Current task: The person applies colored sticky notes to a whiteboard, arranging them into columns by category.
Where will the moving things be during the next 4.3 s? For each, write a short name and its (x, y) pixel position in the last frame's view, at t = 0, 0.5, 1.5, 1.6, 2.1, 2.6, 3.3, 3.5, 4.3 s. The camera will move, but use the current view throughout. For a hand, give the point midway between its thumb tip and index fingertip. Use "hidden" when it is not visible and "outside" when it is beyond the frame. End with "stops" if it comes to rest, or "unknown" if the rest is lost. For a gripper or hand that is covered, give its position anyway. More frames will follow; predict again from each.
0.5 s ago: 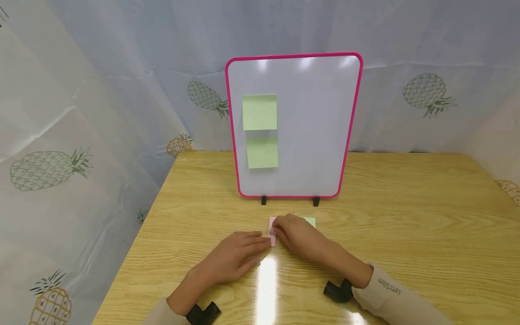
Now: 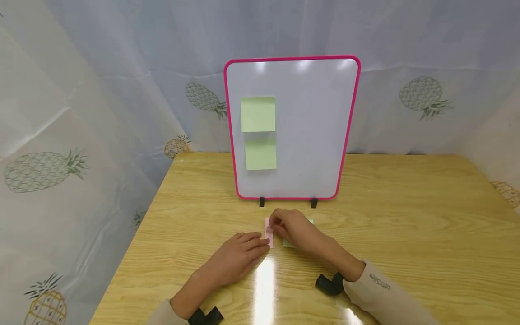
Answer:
narrow pink sticky note: (269, 226) (269, 218) (271, 209) (271, 208) (278, 195) (291, 176) (311, 145) (312, 136) (313, 117)
left hand: (265, 257) (265, 257) (266, 256) (266, 256) (266, 257) (266, 258) (271, 234) (271, 219) (282, 154)
right hand: (271, 230) (272, 214) (274, 202) (274, 200) (282, 191) (298, 179) (320, 152) (321, 144) (316, 127)

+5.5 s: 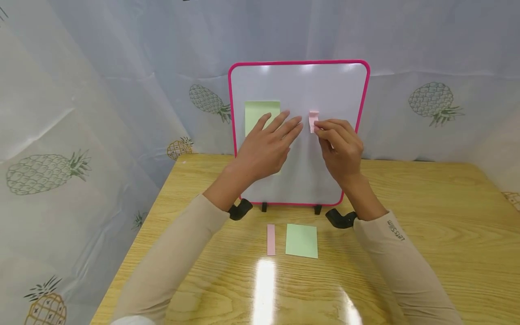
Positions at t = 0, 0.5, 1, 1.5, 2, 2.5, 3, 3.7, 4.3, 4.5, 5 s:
left hand: (296, 136) (302, 122) (303, 117) (304, 120) (303, 127) stops
right hand: (317, 129) (316, 130) (316, 132) (320, 122) (326, 125) (328, 129) (326, 127) (330, 127) (331, 128) (330, 129) (327, 133)

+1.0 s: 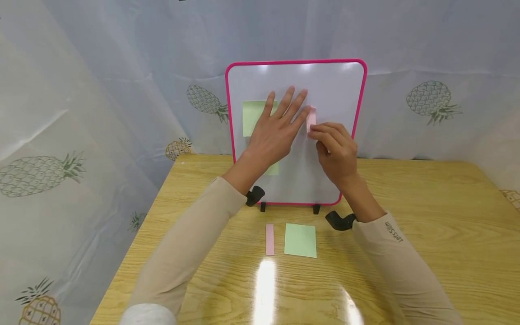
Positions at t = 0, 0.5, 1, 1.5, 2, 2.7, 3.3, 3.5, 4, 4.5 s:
left hand: (301, 117) (301, 119) (300, 127) stops
right hand: (314, 131) (318, 121) (323, 124) (325, 128) (324, 126) (328, 126) (328, 127) (328, 129) (325, 132) (323, 139)

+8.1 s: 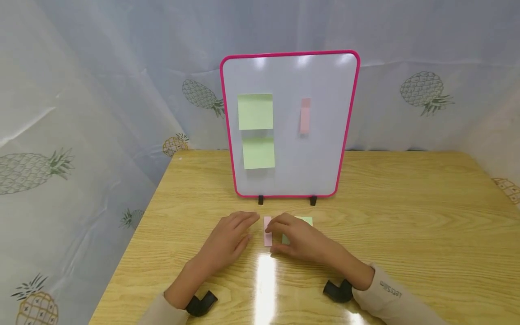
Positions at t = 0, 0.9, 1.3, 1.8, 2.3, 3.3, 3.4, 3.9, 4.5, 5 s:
narrow pink sticky note: (267, 231) (267, 231) (267, 229) (267, 227) (267, 223) (269, 208) (270, 207) (271, 205) (279, 188) (290, 185)
left hand: (254, 228) (254, 250) (259, 256) (259, 255) (261, 254) (262, 253) (261, 253) (262, 253) stops
right hand: (268, 246) (269, 244) (268, 237) (269, 234) (269, 221) (273, 200) (273, 199) (274, 196) (285, 191) (298, 187)

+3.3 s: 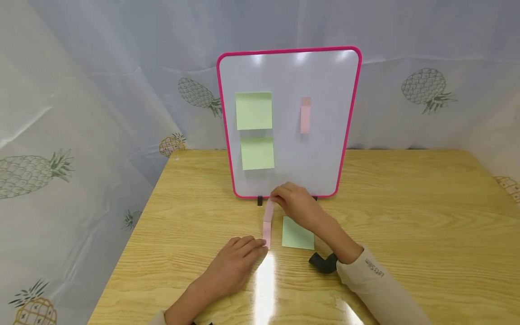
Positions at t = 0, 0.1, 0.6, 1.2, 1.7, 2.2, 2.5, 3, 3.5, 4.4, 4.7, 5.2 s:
narrow pink sticky note: (269, 210) (270, 209) (271, 208) (279, 190) (290, 187) (300, 169) (303, 159) stops
left hand: (262, 257) (261, 257) (262, 257) (263, 258) (262, 261) (262, 256) (265, 235) (272, 197) (281, 173) (291, 165) stops
right hand: (272, 202) (273, 201) (274, 198) (285, 193) (299, 189) (310, 176) (311, 168) (308, 162) (306, 162) (310, 161) (312, 159) (313, 156)

